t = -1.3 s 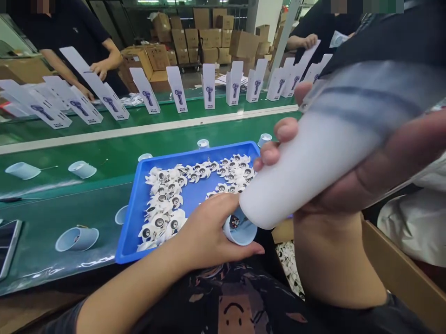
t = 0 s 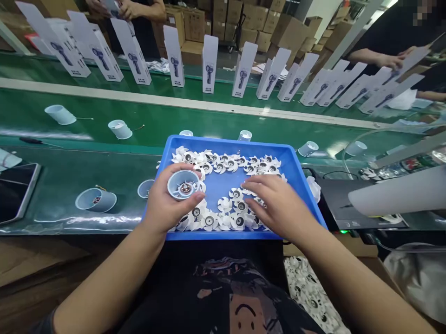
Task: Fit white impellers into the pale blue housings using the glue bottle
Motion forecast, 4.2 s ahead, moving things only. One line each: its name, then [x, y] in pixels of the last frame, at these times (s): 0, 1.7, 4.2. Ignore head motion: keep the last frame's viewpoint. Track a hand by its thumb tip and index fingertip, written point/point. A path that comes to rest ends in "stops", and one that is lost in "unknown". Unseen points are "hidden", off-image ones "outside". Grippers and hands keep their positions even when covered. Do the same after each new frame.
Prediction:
white glue bottle with green cap: [401, 193] hidden [432, 158]
pale blue housing: [183, 185] [183, 204] [171, 128]
pale blue housing: [120, 129] [120, 129] [209, 202]
left hand: [207, 192]/[192, 170] [206, 216]/[193, 186] [219, 221]/[223, 172]
right hand: [237, 203]/[232, 194] [210, 237]/[194, 225] [405, 155]/[417, 142]

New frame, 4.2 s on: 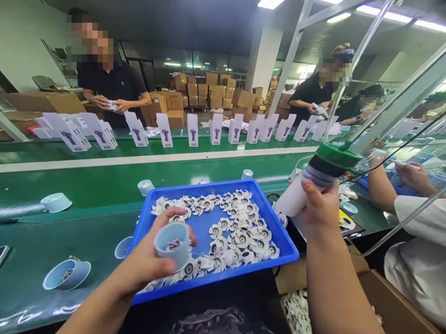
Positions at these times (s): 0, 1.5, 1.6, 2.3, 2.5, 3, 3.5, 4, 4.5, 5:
white glue bottle with green cap: [315, 180] [264, 223] [264, 223] [264, 223] [264, 223] [264, 223] [264, 223] [264, 223] [264, 223] [287, 212]
pale blue housing: [173, 245] [126, 227] [123, 228] [140, 238] [163, 245] [151, 268] [145, 257] [132, 214] stops
pale blue housing: [124, 248] [124, 248] [124, 248] [124, 248] [124, 248] [124, 248] [124, 248] [124, 248] [95, 245] [159, 255]
white impeller: hidden hidden hidden [178, 209] [184, 225] [159, 264] [146, 254] [132, 210] stops
left hand: [176, 258]/[189, 216] [141, 226]/[127, 214] [135, 227]/[119, 215] [154, 243]/[148, 221] [175, 256]/[168, 227] [167, 270]/[161, 245] [156, 263]/[144, 231] [119, 236]/[116, 215] [101, 247]/[89, 234] [161, 274]/[170, 224]

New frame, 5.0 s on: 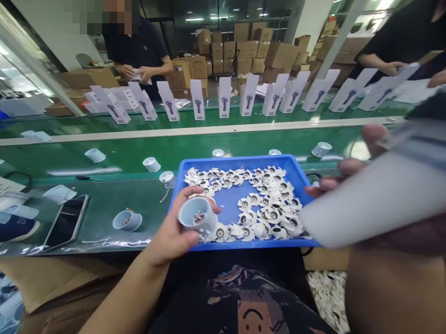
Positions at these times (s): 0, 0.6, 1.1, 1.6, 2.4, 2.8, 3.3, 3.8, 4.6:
white glue bottle with green cap: [380, 190] [406, 183] [416, 199] [378, 198] stops
pale blue housing: [198, 218] [274, 250] [241, 235] [196, 210] [195, 210] [184, 210] [211, 221] [216, 225] [209, 247]
white impeller: hidden hidden hidden [240, 204] [233, 201] [223, 201] [235, 213] [223, 223] [208, 245]
left hand: [202, 236]/[204, 192] [304, 281]/[282, 240] [254, 257]/[250, 205] [207, 214]/[202, 199] [205, 220]/[196, 199] [194, 218]/[185, 189] [221, 235]/[217, 206] [226, 235]/[225, 206] [215, 246]/[215, 225]

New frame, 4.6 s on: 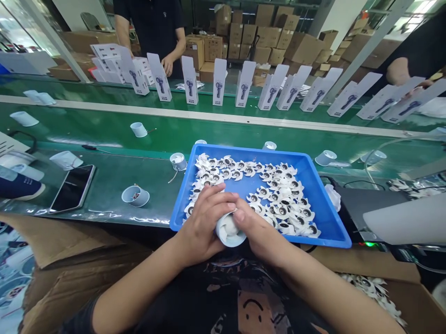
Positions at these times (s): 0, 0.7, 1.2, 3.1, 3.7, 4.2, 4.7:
white glue bottle with green cap: [408, 221] [408, 221] [408, 221] outside [445, 181] [440, 189] outside
pale blue housing: [231, 229] [229, 231] [221, 213] [177, 178] stops
pale blue housing: [135, 196] [135, 196] [135, 196] hidden [299, 243] [254, 213] [211, 190]
white impeller: [229, 227] [227, 232] [223, 214] [176, 176] stops
left hand: [232, 230]/[237, 210] [230, 234]/[234, 214] [223, 219]/[227, 197] unknown
right hand: [235, 210]/[211, 196] [221, 225]/[209, 205] [230, 235]/[226, 215] outside unknown

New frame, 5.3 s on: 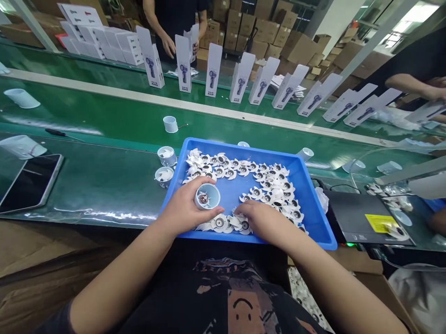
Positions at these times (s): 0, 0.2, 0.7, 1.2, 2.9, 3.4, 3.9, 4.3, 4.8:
white glue bottle with green cap: [429, 186] [429, 186] [429, 186] [429, 186] [429, 186] [429, 186] outside hidden outside
pale blue housing: [207, 197] [207, 200] [205, 201] [221, 220] [251, 127] stops
pale blue housing: [170, 123] [170, 123] [170, 123] [170, 123] hidden [180, 107] [202, 182] [318, 250] [315, 261]
white impeller: hidden [238, 204] [235, 209] [225, 217] hidden hidden hidden hidden hidden
left hand: [220, 206]/[214, 187] [222, 212]/[216, 190] [222, 215]/[216, 189] [226, 215]/[230, 205] [219, 127]/[215, 118] [187, 101]/[176, 97] [201, 174]/[207, 155] [325, 278]/[317, 239] [311, 282]/[313, 232]
right hand: [248, 219]/[234, 216] [237, 212]/[234, 206] [236, 210]/[231, 207] [228, 216]/[221, 212] unknown

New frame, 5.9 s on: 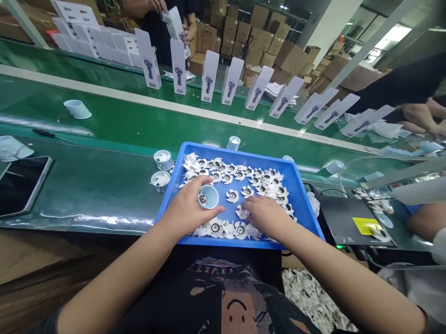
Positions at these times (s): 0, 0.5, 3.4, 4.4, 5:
white glue bottle with green cap: [398, 217] [398, 217] [398, 217] hidden outside
pale blue housing: [208, 198] [199, 211] [240, 141] stops
pale blue housing: [77, 109] [77, 109] hidden [291, 253] [259, 239]
white impeller: [242, 212] [229, 198] hidden hidden hidden
left hand: [220, 206]/[213, 184] [207, 222]/[209, 192] unknown
right hand: [243, 215]/[242, 209] [232, 204]/[226, 195] [443, 201]/outside unknown

